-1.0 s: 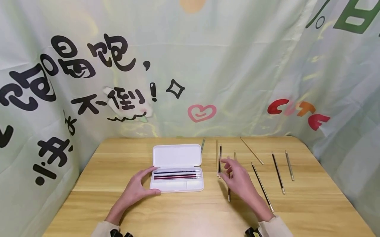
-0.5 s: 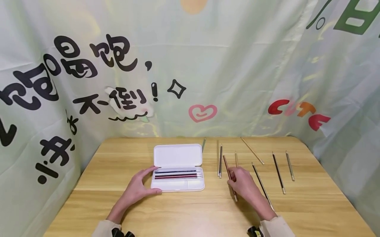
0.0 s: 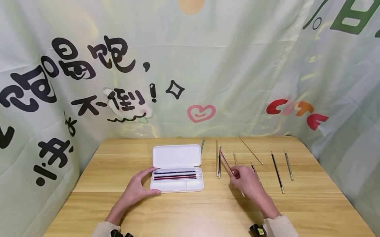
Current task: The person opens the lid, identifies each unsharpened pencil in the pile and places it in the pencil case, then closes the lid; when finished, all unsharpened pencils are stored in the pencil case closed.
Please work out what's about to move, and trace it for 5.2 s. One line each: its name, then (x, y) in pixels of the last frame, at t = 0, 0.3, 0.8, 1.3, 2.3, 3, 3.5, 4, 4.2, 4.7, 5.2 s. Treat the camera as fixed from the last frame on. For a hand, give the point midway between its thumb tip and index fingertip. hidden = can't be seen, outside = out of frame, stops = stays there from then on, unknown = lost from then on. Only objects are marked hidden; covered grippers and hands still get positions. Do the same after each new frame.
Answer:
red and black striped pencil: (232, 174) (232, 169) (224, 164) (208, 167) (178, 173) stops
dark pencil with white eraser: (220, 163) (220, 163) (220, 163) (220, 163) (220, 163) (220, 163) (220, 163) (220, 163) (220, 163) (226, 163) (229, 165)
right hand: (235, 175) (235, 169) (232, 169) (221, 170) (190, 171) (190, 172) (196, 168) (214, 160) (218, 160) (221, 164) (226, 165)

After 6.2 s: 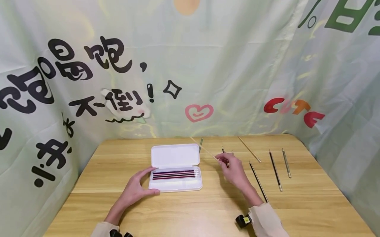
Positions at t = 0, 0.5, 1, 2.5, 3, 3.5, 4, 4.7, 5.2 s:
white plastic pencil case: (176, 168) (176, 168) (176, 168) (176, 168) (175, 171) (174, 178) stops
natural wood pencil: (209, 152) (194, 161) (184, 173) (175, 175) (175, 175) hidden hidden hidden hidden
right hand: (221, 161) (211, 167) (201, 171) (202, 152) (204, 152) (199, 171) (198, 175) stops

